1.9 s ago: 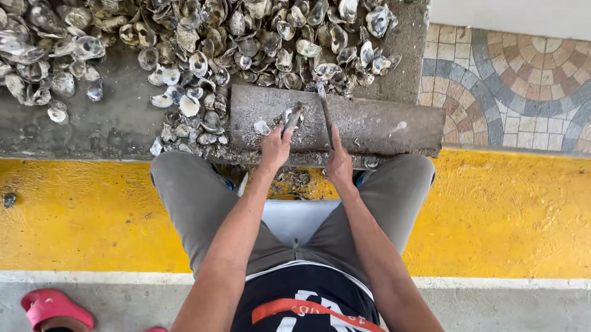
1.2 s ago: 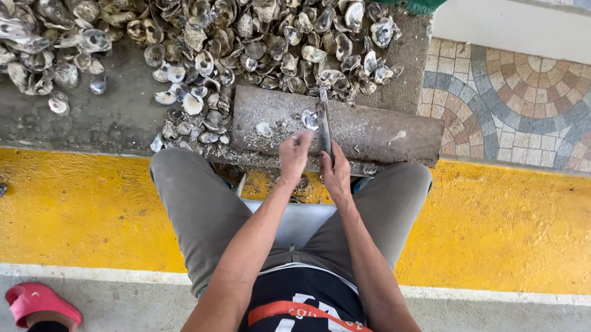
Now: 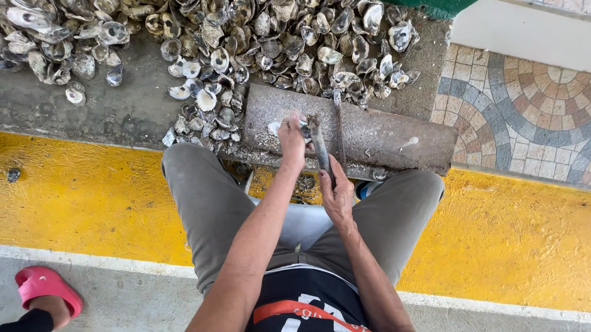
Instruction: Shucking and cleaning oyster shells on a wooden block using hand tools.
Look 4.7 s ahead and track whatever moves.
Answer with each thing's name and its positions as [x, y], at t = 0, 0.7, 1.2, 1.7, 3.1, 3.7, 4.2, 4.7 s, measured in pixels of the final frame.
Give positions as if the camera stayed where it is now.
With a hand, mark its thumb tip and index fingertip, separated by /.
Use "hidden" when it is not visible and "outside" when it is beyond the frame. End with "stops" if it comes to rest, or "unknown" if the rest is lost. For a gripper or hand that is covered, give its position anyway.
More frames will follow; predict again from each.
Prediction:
grey-handled nail punch tool: [320, 149] [323, 153] [343, 147] [338, 139] [340, 130] [332, 125] [304, 119] [296, 120]
blue-white oyster shell: [304, 131] [295, 131] [259, 133] hidden hidden hidden hidden hidden
pale greenish oyster shell: [330, 55] [330, 55] [330, 55] [330, 55] [319, 83] [315, 113] stops
left hand: [293, 114]/[302, 117] [292, 120]/[299, 125] [265, 135]/[265, 131] outside [318, 80]/[320, 75] [329, 136]/[326, 127] [300, 121]/[303, 128] [296, 124]/[293, 122]
right hand: [323, 172]/[330, 155] [325, 171]/[327, 156] [341, 159]/[340, 150] [336, 152]/[333, 146] [336, 142]/[334, 139] [332, 146]/[339, 130] [342, 149]/[357, 129] [346, 147]/[358, 124]

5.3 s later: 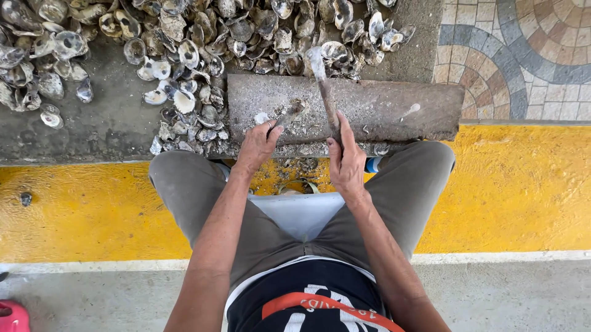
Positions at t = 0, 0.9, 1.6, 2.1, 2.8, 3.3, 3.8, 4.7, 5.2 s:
grey-handled nail punch tool: [279, 124] [279, 128] [282, 134] [294, 140] [310, 144] [283, 138] [285, 133] [286, 126] [288, 118]
rusty metal striking rod: [330, 109] [309, 127] [342, 115] [339, 108] stops
pale greenish oyster shell: [297, 108] [297, 108] [297, 108] [297, 108] [323, 112] [331, 114] [311, 126] [304, 106] [303, 100]
left hand: [281, 128]/[277, 125] [280, 133]/[277, 134] [281, 137]/[291, 138] [295, 146]/[303, 147] [310, 152]/[316, 153] [287, 146]/[295, 145] [301, 143]/[297, 133] [283, 128]/[289, 133] [289, 120]/[290, 119]
right hand: [332, 138]/[342, 113] [321, 150]/[322, 124] [341, 146]/[351, 117] [333, 147]/[349, 121] [328, 126]/[328, 125] [340, 124]/[332, 123] [320, 139]/[317, 131] [318, 108]/[313, 106] [315, 103]/[312, 99]

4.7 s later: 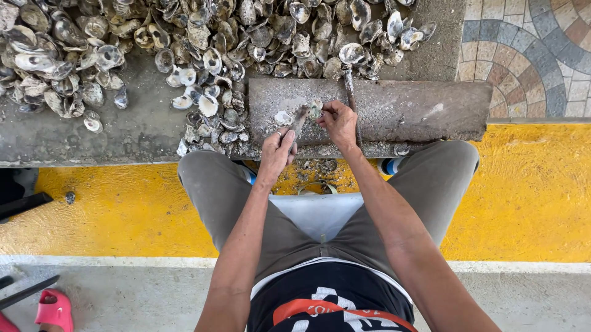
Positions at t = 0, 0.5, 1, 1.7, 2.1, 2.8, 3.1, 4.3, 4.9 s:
grey-handled nail punch tool: [295, 130] [297, 122] [297, 123] [294, 128] [294, 127] [297, 125] [281, 148] [302, 219] [317, 206]
rusty metal striking rod: [354, 110] [354, 110] [352, 105] [331, 118] [329, 121] [337, 121] [357, 119] stops
pale greenish oyster shell: [314, 110] [313, 104] [312, 107] [312, 107] [312, 107] [312, 107] [301, 105] [326, 171] [323, 140]
left hand: [291, 132]/[298, 137] [298, 124]/[299, 123] [301, 125]/[297, 122] [298, 129]/[296, 128] [300, 130]/[297, 130] [298, 131]/[295, 130] [271, 133]/[287, 145] [301, 192]/[305, 216] [299, 181]/[318, 202]
right hand: [327, 112]/[322, 109] [324, 106]/[320, 103] [351, 123]/[360, 103] [334, 133]/[342, 106] [333, 137]/[339, 113] [341, 141]/[344, 116] [360, 147]/[360, 111] [325, 215]/[309, 184] [320, 168]/[320, 146]

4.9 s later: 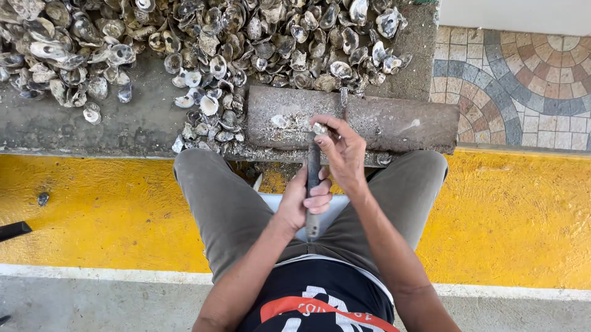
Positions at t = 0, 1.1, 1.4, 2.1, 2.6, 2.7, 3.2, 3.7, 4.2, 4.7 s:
grey-handled nail punch tool: [313, 181] [272, 129] [275, 128] [337, 167] [329, 154] [325, 153] [321, 143] [314, 142] stops
pale greenish oyster shell: [319, 129] [309, 136] [301, 139] [270, 153] hidden hidden hidden hidden hidden hidden
left hand: [297, 159]/[315, 176] [283, 139]/[289, 135] [294, 137]/[293, 137] [264, 148]/[268, 149] outside [143, 13]/[138, 9] [341, 18]/[340, 0] [401, 41]/outside [357, 37]/[349, 28] [353, 38]/[361, 0]
right hand: [319, 136]/[320, 118] [314, 142]/[312, 126] [309, 141]/[315, 126] [339, 148]/[333, 152] [323, 146]/[323, 147] [317, 149]/[319, 147] [313, 147]/[316, 142] [310, 146]/[319, 142] stops

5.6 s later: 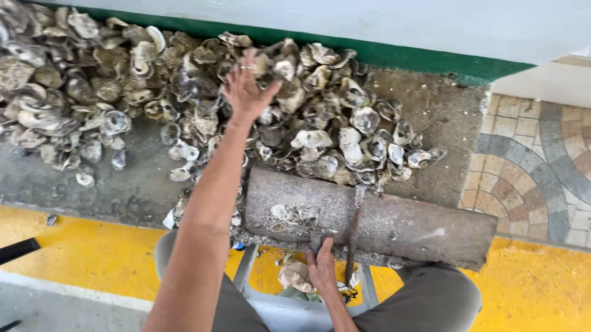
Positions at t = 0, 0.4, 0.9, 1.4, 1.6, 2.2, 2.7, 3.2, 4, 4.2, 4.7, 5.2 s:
grey-handled nail punch tool: [316, 242] [319, 242] [321, 242] [323, 242] [319, 239] [320, 239] [335, 260] [336, 259] [333, 259] [316, 245] [341, 245] [302, 230]
heap of grey oyster shells: [286, 111] [290, 118] [292, 117] [296, 118] [306, 113] [323, 122] stops
left hand: [283, 81]/[246, 49] [288, 122]/[289, 98] [221, 118]/[195, 114] [304, 105]/[296, 81] [236, 121]/[207, 110] [282, 198]/[284, 191] [273, 228]/[263, 212] [301, 247]/[289, 220] [315, 282]/[321, 267] [312, 273]/[317, 260] [327, 278]/[327, 265] [303, 265]/[298, 249]
right hand: [309, 249]/[320, 243] [310, 251]/[322, 247] [312, 251]/[322, 247] [314, 251]/[323, 248] [313, 249]/[323, 245] [312, 248]/[317, 242] [325, 265]/[325, 257] [326, 267]/[327, 256] [325, 265]/[325, 256] [311, 255]/[309, 247] [328, 257]/[334, 248] [336, 270]/[341, 256]

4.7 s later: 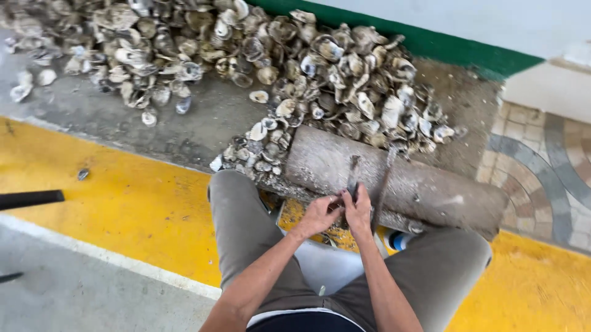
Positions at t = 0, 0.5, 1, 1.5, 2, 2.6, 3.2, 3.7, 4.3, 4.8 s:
grey-handled nail punch tool: [352, 187] [318, 173] [331, 159] [328, 166] [328, 166] [321, 169] [285, 171] [289, 178] [296, 174] [301, 173]
rusty metal striking rod: [381, 188] [381, 188] [376, 173] [381, 176] [382, 174] [380, 178] [376, 184] [349, 218] [346, 222] [345, 223]
round white oyster shell: hidden hidden hidden [348, 107] [314, 155] [308, 158] stops
left hand: [341, 210]/[341, 201] [320, 199]/[314, 187] [325, 176]/[321, 166] [346, 118]/[350, 109] [308, 161]/[302, 154] [321, 184]/[313, 176] [287, 183]/[285, 174] [293, 186]/[291, 175] [295, 187]/[290, 174] [298, 186]/[293, 172]
right hand: [342, 192]/[347, 184] [350, 200]/[355, 183] [372, 191]/[387, 176] [379, 194]/[388, 179] [376, 187]/[388, 180] [378, 187]/[384, 181] [375, 181]/[371, 183] [351, 216]/[347, 209] [346, 219]/[340, 215] [344, 219]/[339, 217]

